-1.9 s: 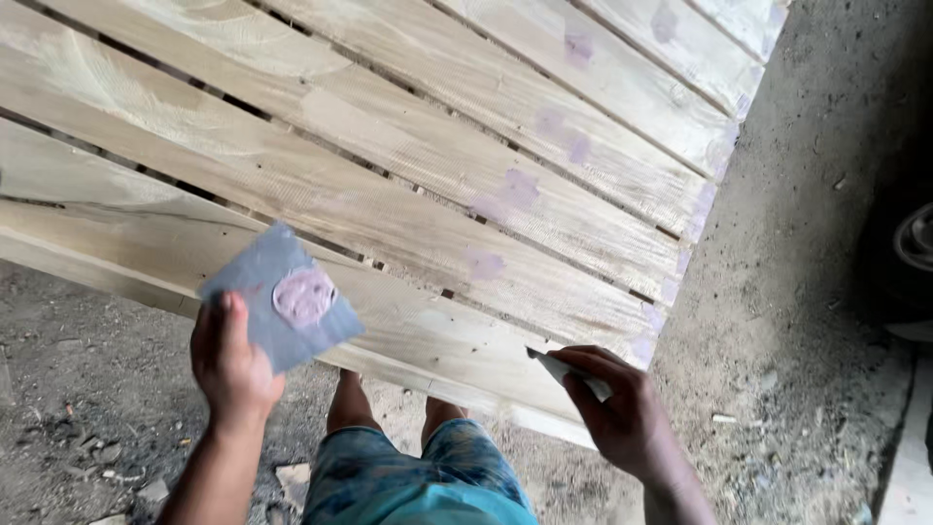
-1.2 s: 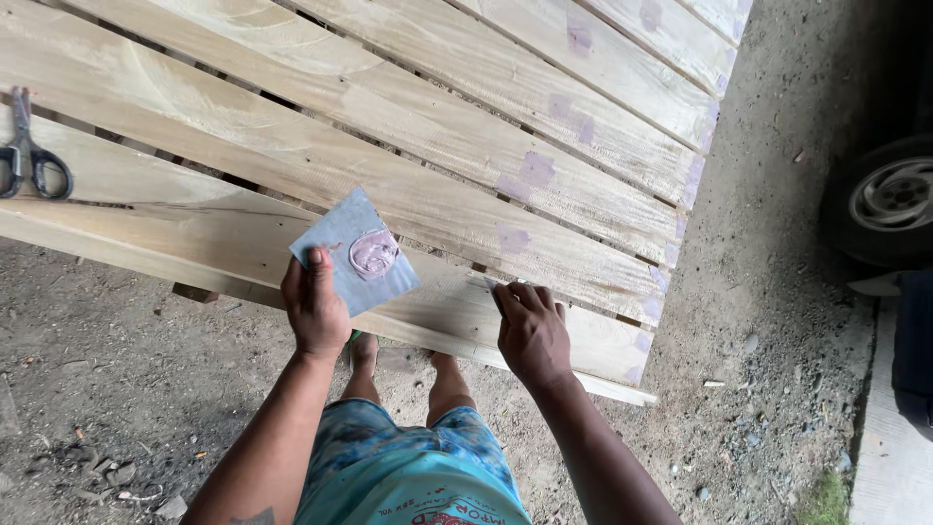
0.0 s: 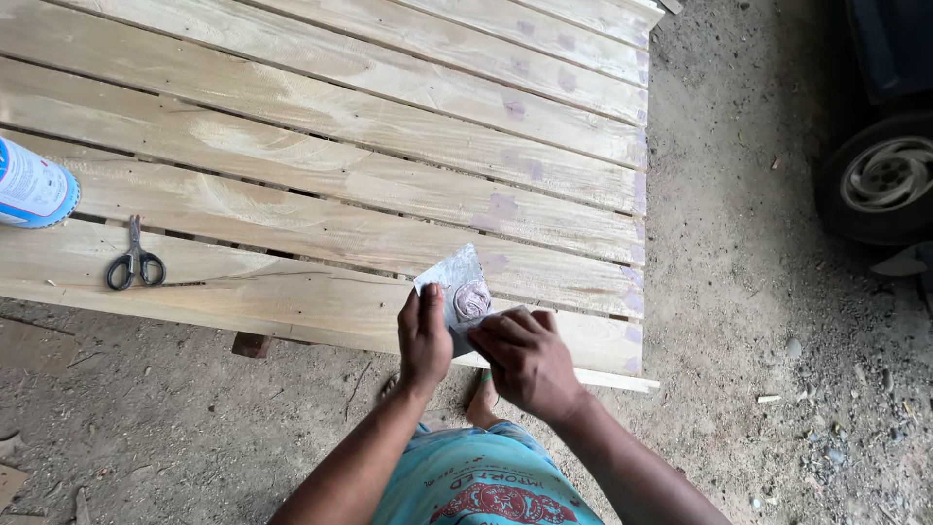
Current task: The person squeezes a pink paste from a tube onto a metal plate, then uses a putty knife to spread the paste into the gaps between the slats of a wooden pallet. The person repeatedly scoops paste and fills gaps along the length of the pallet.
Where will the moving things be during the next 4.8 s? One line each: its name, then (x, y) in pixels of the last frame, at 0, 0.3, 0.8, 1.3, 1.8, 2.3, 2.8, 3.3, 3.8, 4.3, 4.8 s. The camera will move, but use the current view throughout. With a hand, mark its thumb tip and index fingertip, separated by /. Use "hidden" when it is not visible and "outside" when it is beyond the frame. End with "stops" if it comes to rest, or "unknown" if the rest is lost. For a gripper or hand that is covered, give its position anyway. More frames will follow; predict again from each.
square metal plate with pink paste: (455, 298) (424, 286) (390, 290) (401, 294) (504, 250) (516, 254) (409, 259) (415, 261) (424, 270) (491, 266) (526, 258)
flat metal putty scraper: (493, 327) (503, 342) (510, 322) (511, 331) (558, 294) (546, 299) (541, 322) (539, 338) (556, 334) (540, 306) (578, 292)
left hand: (430, 290)/(445, 303) (396, 290)/(408, 282) (360, 292)/(371, 283) (368, 292)/(373, 280) (472, 243)/(483, 240) (498, 242)/(505, 252) (385, 244)/(397, 242) (389, 246)/(401, 252) (401, 251)/(413, 258) (463, 256)/(471, 267) (517, 230)/(523, 247)
right hand: (492, 355)/(471, 334) (515, 352)/(492, 344) (525, 342)/(495, 345) (533, 342)/(520, 349) (572, 313)/(552, 281) (522, 326)/(514, 310) (535, 340)/(525, 314) (542, 354)/(526, 334) (545, 351)/(540, 327) (534, 328)/(538, 295) (568, 319)/(554, 297)

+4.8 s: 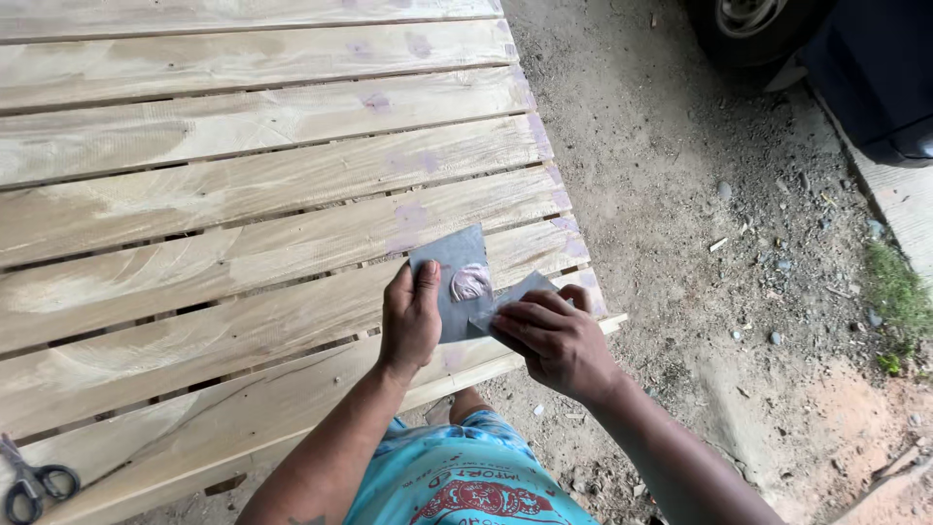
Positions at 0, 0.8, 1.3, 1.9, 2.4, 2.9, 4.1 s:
square metal plate with pink paste: (453, 283) (376, 294) (365, 312) (410, 302) (418, 306) (352, 280) (329, 334)
flat metal putty scraper: (518, 303) (525, 310) (503, 311) (502, 300) (478, 306) (479, 327) (516, 302)
left hand: (431, 261)/(446, 271) (344, 287)/(359, 289) (333, 306)/(348, 302) (372, 305)/(388, 309) (390, 296)/(406, 302) (321, 290)/(337, 289) (301, 336)/(319, 333)
right hand: (519, 334)/(496, 321) (532, 339)/(508, 318) (512, 334)/(502, 305) (510, 331)/(503, 291) (480, 336)/(461, 324) (484, 349)/(461, 333) (528, 322)/(521, 309)

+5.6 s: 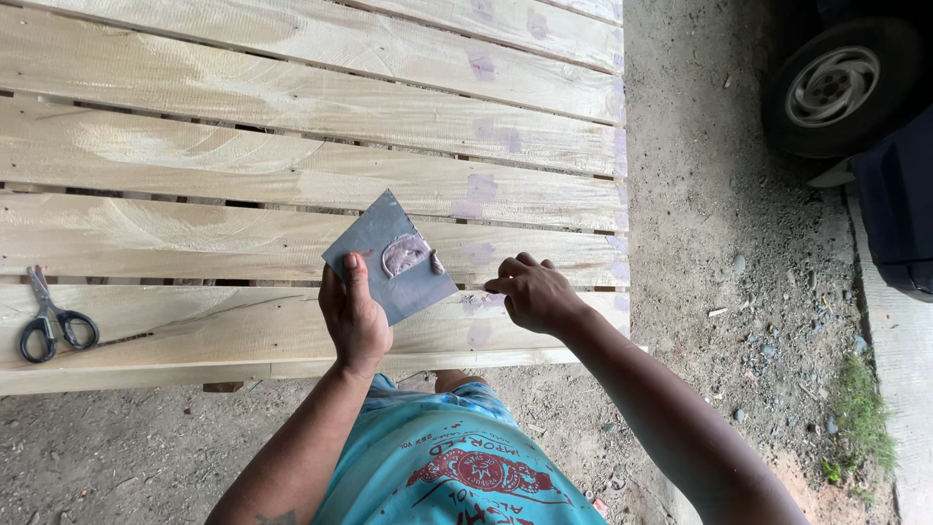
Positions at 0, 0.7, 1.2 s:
square metal plate with pink paste: (389, 258) (385, 269) (434, 258)
flat metal putty scraper: (510, 287) (598, 286) (506, 285)
left hand: (350, 258)/(369, 253) (349, 266)/(365, 263) (399, 262)/(413, 265)
right hand: (508, 293)/(488, 287) (600, 295)/(577, 294) (518, 315)/(513, 281)

